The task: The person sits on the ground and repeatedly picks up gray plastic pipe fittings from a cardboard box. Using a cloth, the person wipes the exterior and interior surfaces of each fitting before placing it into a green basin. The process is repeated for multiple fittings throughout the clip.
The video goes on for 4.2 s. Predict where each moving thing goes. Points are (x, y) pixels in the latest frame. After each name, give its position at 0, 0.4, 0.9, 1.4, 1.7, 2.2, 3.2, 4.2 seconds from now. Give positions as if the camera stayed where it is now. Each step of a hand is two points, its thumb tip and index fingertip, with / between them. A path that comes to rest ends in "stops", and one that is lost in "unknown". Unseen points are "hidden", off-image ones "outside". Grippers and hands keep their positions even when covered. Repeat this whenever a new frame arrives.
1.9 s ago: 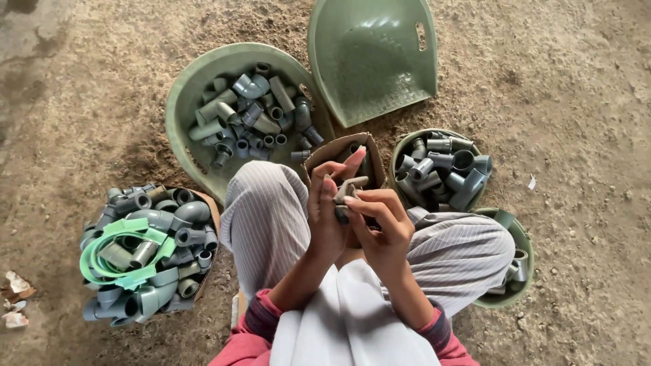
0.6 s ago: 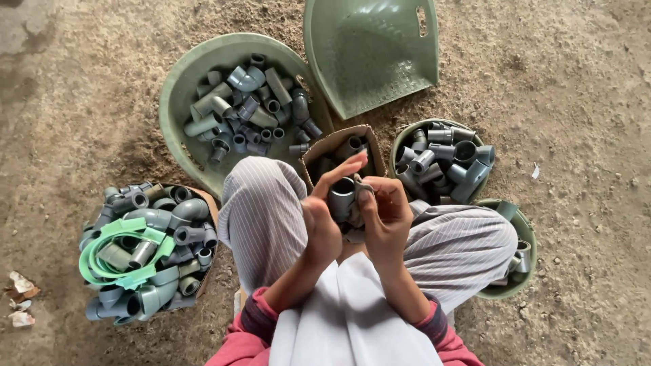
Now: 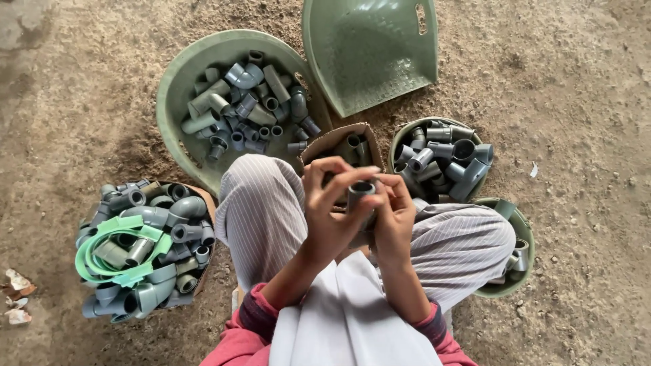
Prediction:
gray-brown wiping cloth: (370, 211) (367, 201) (360, 193) (353, 222) (366, 193) (404, 179) (355, 190) (284, 172)
gray plastic pipe coupling: (360, 197) (346, 188) (338, 180) (346, 196) (344, 184) (343, 195) (331, 170) hidden
left hand: (382, 203)/(373, 172) (354, 184)/(360, 158) (347, 176)/(348, 142) (333, 181)/(352, 132) (357, 187)/(353, 147) (371, 210)/(339, 140) (325, 162)/(332, 144) (252, 159)/(253, 158)
right hand: (380, 185)/(373, 181) (369, 190)/(372, 180) (355, 186)/(357, 178) (364, 187)/(360, 178) (365, 187)/(365, 176) (416, 180)/(427, 164) (352, 187)/(349, 180) (279, 146)/(285, 147)

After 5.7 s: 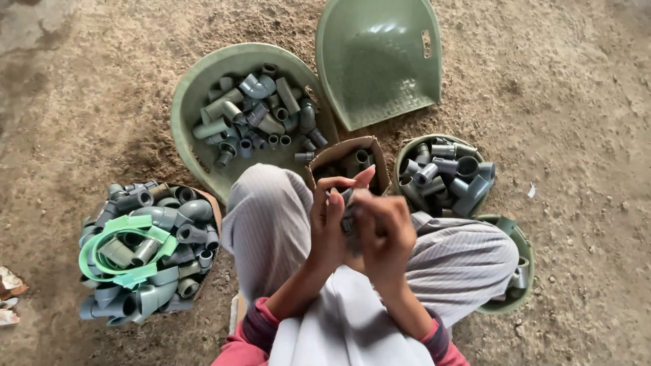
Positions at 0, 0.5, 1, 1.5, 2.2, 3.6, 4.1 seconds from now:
gray-brown wiping cloth: (358, 219) (366, 228) (361, 199) (356, 237) (369, 219) (360, 230) (355, 241)
gray plastic stepped pipe socket: (347, 206) (354, 224) (350, 197) (343, 210) (351, 210) (350, 203) (341, 208)
left hand: (338, 191)/(355, 184) (347, 190)/(372, 192) (332, 188)/(351, 171) (325, 184)/(367, 167) (340, 194)/(374, 174) (330, 186)/(356, 171) (317, 186)/(344, 162)
right hand: (362, 208)/(358, 197) (357, 225)/(352, 218) (360, 207)/(363, 197) (355, 206)/(358, 201) (365, 212)/(366, 205) (366, 214)/(361, 208) (355, 208)/(353, 198)

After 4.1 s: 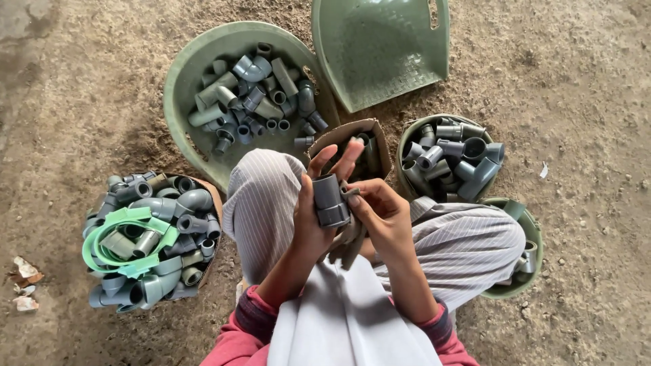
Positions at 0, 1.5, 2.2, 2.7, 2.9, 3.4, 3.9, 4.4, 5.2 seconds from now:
gray-brown wiping cloth: (350, 232) (384, 196) (415, 206) (396, 224) (434, 212) (339, 172) (294, 135) (309, 112) (346, 232)
gray plastic stepped pipe socket: (330, 201) (337, 178) (354, 217) (360, 191) (345, 160) hidden hidden hidden hidden
gray threaded pipe adapter: (284, 126) (284, 126) (284, 126) (284, 126) (284, 126) (284, 126) (283, 120) (282, 112) (327, 208)
left hand: (307, 177)/(337, 150) (318, 171)/(344, 160) (351, 259)/(376, 190) (358, 191)/(366, 164) (339, 150)/(336, 149) (284, 134)/(288, 140) (289, 148)/(294, 150) (267, 112)/(267, 100) (302, 177)/(319, 179)
right hand: (349, 197)/(347, 187) (361, 205)/(354, 203) (377, 241)/(390, 220) (407, 191)/(390, 188) (455, 187)/(449, 177) (337, 147)/(328, 151) (293, 124)/(296, 130) (320, 106)/(316, 85) (354, 208)/(342, 196)

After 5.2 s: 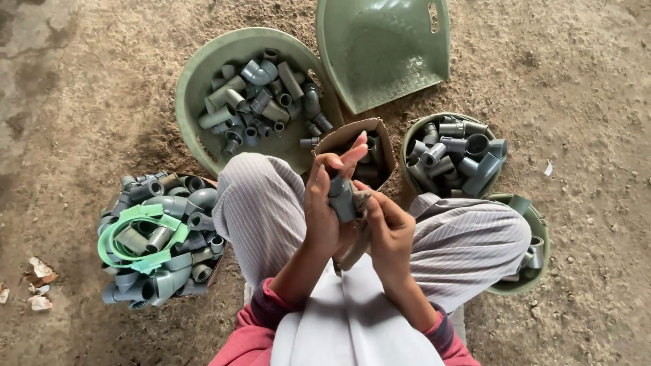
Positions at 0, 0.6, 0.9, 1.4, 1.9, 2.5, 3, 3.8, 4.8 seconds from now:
gray-brown wiping cloth: (359, 224) (368, 204) (365, 201) (349, 217) (353, 189) (349, 185) (357, 190) (375, 197) (365, 231)
gray threaded pipe adapter: (342, 199) (352, 205) (350, 183) (339, 190) (344, 204) (325, 179) (339, 199) (341, 195) (364, 181)
left hand: (319, 168)/(334, 171) (338, 175)/(364, 182) (339, 169)/(364, 161) (317, 164)/(336, 146) (326, 210)/(336, 144) (327, 171)/(336, 176) (311, 176)/(347, 164) (352, 216)/(314, 159) (348, 177)/(326, 134)
right hand: (367, 200)/(355, 189) (369, 197)/(366, 191) (357, 203)/(370, 185) (358, 199)/(344, 208) (346, 201)/(348, 178) (353, 204)/(346, 184) (358, 191)/(347, 184) (374, 211)/(374, 195) (385, 198)/(373, 193)

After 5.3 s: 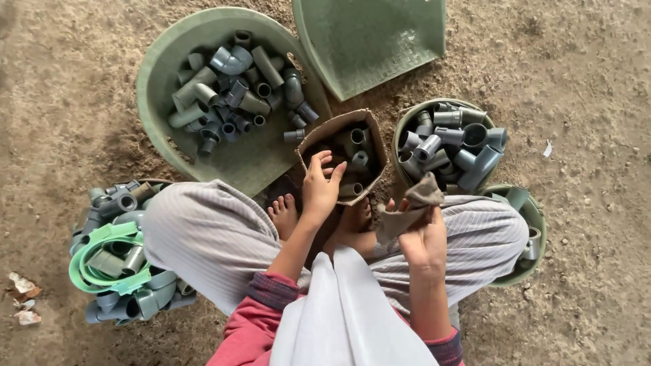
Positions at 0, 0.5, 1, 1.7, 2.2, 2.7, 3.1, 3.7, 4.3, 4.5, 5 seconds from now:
gray-brown wiping cloth: (411, 207) (290, 142) (270, 136) (358, 184) (361, 232) (344, 234) (374, 223) (348, 218) (356, 208) (349, 221) (342, 218)
gray threaded pipe adapter: (259, 121) (259, 121) (276, 137) (313, 175) (337, 224) (329, 222) (344, 226) (324, 221) (330, 226) (328, 225) (320, 209)
left hand: (343, 164)/(329, 155) (262, 145)/(260, 143) (271, 138)/(257, 124) (296, 167)/(308, 151) (316, 218)/(352, 205) (308, 222)/(337, 207) (318, 224)/(354, 211) (299, 205)/(343, 206) (318, 222)/(353, 200) (317, 209)/(353, 209) (325, 207)/(356, 191)
right hand: (434, 196)/(421, 192) (300, 112)/(295, 120) (269, 127)/(270, 133) (385, 184)/(389, 157) (361, 228)/(356, 218) (365, 243)/(340, 236) (390, 222)/(368, 215) (347, 216)/(349, 202) (352, 211)/(354, 197) (349, 207)/(347, 195) (336, 229)/(348, 225)

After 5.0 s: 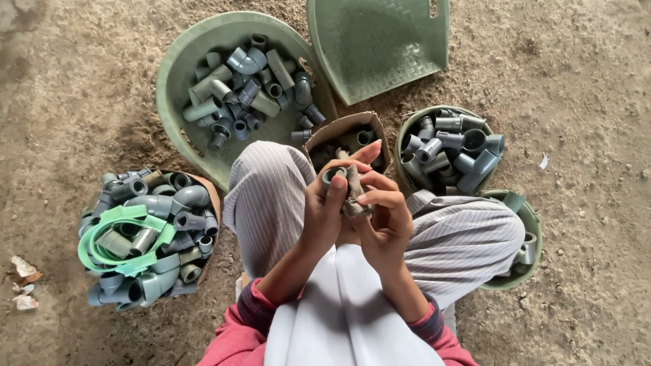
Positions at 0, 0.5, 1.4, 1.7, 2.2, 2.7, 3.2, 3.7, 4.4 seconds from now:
gray-brown wiping cloth: (354, 193) (351, 193) (352, 190) (369, 193) (388, 219) (387, 204) (379, 212) (370, 230) (388, 203)
gray threaded pipe adapter: (335, 183) (326, 193) (331, 178) (351, 187) (363, 179) (357, 214) (345, 215) (342, 226) (346, 215)
left hand: (342, 175)/(369, 167) (314, 161)/(341, 180) (320, 169)/(321, 134) (339, 174)/(347, 129) (354, 187)/(341, 135) (354, 226)/(347, 152) (348, 231)/(339, 180) (348, 222)/(350, 199) (363, 242)/(344, 181)
right hand: (348, 204)/(359, 200) (346, 204)/(355, 190) (365, 196)/(360, 190) (379, 187)/(379, 180) (422, 199)/(410, 192) (394, 227)/(398, 213) (392, 232)/(392, 218) (380, 252)/(385, 237) (404, 214)/(404, 200)

